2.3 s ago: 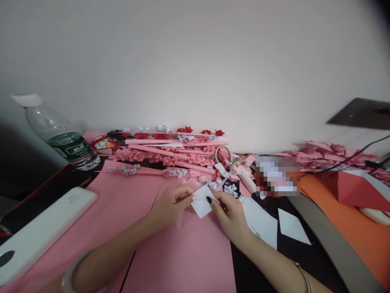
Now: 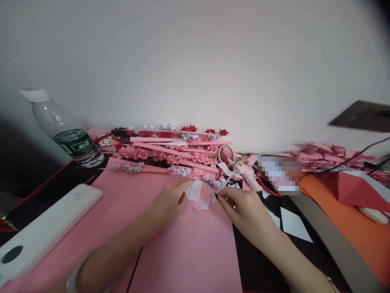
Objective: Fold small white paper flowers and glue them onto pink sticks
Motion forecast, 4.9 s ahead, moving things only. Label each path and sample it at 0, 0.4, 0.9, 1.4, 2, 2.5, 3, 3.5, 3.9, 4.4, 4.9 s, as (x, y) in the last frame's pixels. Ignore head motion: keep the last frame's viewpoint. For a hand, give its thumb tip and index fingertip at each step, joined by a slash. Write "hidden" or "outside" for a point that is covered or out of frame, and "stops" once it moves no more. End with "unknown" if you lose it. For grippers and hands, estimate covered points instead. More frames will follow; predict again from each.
white paper square with creases: (194, 191) (194, 193) (190, 180) (178, 168) (181, 169) (182, 170) (180, 168) (191, 176) (185, 185) (191, 191) (191, 195)
stack of pink paper squares: (200, 200) (200, 200) (200, 200) (193, 191) (193, 190) (193, 189) (201, 179) (212, 171) (196, 184) (200, 183) (196, 184)
left hand: (183, 194)/(197, 182) (192, 200)/(202, 188) (186, 183)/(192, 182) (175, 169)/(178, 164) (178, 172)/(183, 169) (179, 174)/(184, 168) (176, 172)/(179, 165) (185, 179)/(189, 173) (193, 192)/(191, 169) (191, 186)/(191, 176) (191, 184)/(199, 184)
right hand: (223, 197)/(219, 203) (211, 189)/(209, 191) (205, 193)/(200, 193) (207, 191)/(199, 186) (193, 205)/(196, 188) (192, 200)/(191, 189) (208, 195)/(195, 181) (223, 182)/(216, 166) (211, 201)/(192, 186) (212, 190)/(203, 179) (206, 195)/(196, 187)

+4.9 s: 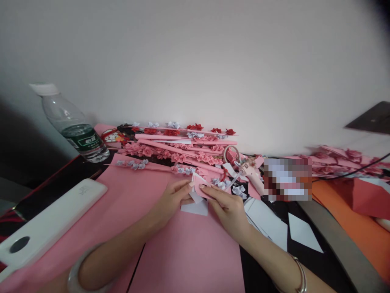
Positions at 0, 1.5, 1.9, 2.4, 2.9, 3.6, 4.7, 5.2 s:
white paper square with creases: (195, 195) (189, 175) (183, 171) (180, 169) (180, 175) (187, 187) (198, 194) (198, 194)
stack of pink paper squares: (200, 185) (256, 218) (264, 218) stops
flat white paper square: (195, 206) (195, 206) (192, 196) (191, 197) (207, 179) (194, 202) (197, 221) (197, 221)
left hand: (195, 185)/(203, 184) (186, 180)/(189, 177) (181, 176)/(182, 172) (178, 173)/(180, 170) (175, 174)/(178, 171) (189, 189)/(195, 176) (194, 187)/(191, 201) unknown
right hand: (210, 197)/(200, 188) (257, 208)/(251, 200) (193, 211)/(192, 193) (194, 209)/(189, 193) (219, 190)/(208, 173) (196, 212)/(190, 199) (212, 199)/(204, 192) (207, 203)/(200, 200)

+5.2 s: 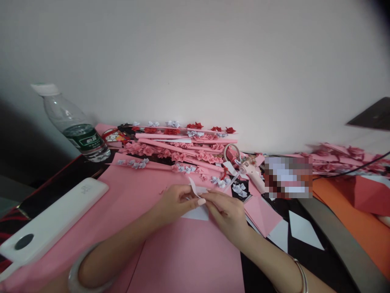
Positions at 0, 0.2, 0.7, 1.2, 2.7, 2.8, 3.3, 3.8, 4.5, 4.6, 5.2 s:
white paper square with creases: (198, 192) (197, 191) (198, 196) (206, 191) (207, 191) (207, 190) (202, 191) (197, 191) (204, 191) (203, 191) (200, 191)
right hand: (207, 200)/(200, 198) (204, 206)/(199, 198) (203, 204)/(201, 201) (218, 193)/(217, 200) (222, 189)/(221, 180) (222, 189)/(221, 179) (219, 201)/(210, 183) (210, 205)/(197, 190) (221, 198)/(210, 179) (221, 199)/(206, 181) (214, 200)/(198, 188)

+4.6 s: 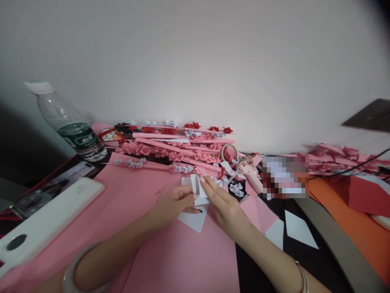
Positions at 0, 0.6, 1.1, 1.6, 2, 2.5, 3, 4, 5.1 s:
white paper square with creases: (199, 190) (196, 191) (196, 191) (201, 191) (207, 202) (207, 202) (202, 195) (204, 218) (196, 191)
left hand: (202, 195)/(208, 195) (199, 195)/(206, 192) (202, 198)/(208, 189) (203, 199)/(206, 194) (202, 208)/(207, 189) (203, 200)/(205, 210) (201, 195)/(199, 209) (202, 215)/(196, 228) (196, 195)/(190, 207)
right hand: (217, 198)/(202, 181) (211, 199)/(194, 187) (211, 199)/(193, 188) (215, 198)/(206, 181) (209, 201)/(220, 209) (208, 197)/(215, 207) (205, 195)/(212, 210) (205, 203)/(209, 210) (202, 206)/(198, 184)

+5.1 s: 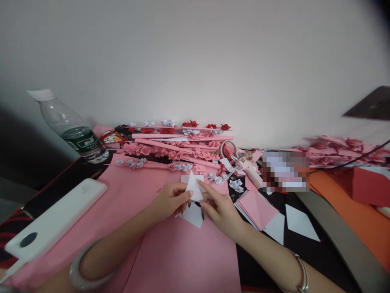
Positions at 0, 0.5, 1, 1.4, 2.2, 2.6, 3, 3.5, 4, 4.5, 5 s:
white paper square with creases: (194, 188) (197, 188) (202, 191) (201, 193) (200, 203) (202, 202) (207, 200) (198, 191) (200, 194) stops
left hand: (195, 192)/(189, 204) (196, 190)/(197, 188) (195, 190)/(198, 192) (192, 188)/(199, 183) (197, 199)/(197, 202) (198, 193)/(187, 200) (199, 210)/(202, 187) (192, 186)/(194, 191) (192, 188)/(198, 186) (196, 190)/(198, 181) (195, 192)/(199, 186)
right hand: (201, 202)/(196, 181) (204, 195)/(202, 184) (210, 189)/(205, 185) (213, 189)/(206, 184) (201, 197)/(203, 201) (209, 188)/(218, 202) (215, 183)/(221, 199) (203, 194)/(204, 191) (211, 190)/(205, 184) (206, 190)/(203, 184) (205, 191)/(200, 186)

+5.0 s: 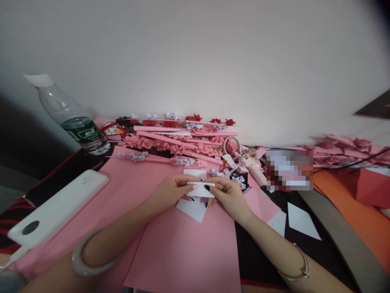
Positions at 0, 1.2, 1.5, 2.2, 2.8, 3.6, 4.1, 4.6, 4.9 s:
white paper square with creases: (200, 190) (200, 190) (201, 197) (202, 194) (199, 199) (203, 191) (203, 188) (201, 185) (203, 189)
left hand: (198, 187)/(201, 181) (198, 188)/(200, 188) (199, 195)/(199, 200) (201, 192)/(195, 198) (200, 191)/(191, 198) (202, 197)/(206, 185) (199, 189)/(201, 191) (198, 184)/(203, 177) (193, 184)/(198, 183)
right hand: (208, 187)/(203, 182) (209, 188)/(203, 184) (206, 193)/(204, 195) (220, 181)/(227, 197) (207, 192)/(211, 203) (210, 187)/(209, 192) (209, 187)/(209, 192) (211, 186)/(203, 182) (216, 185)/(207, 184)

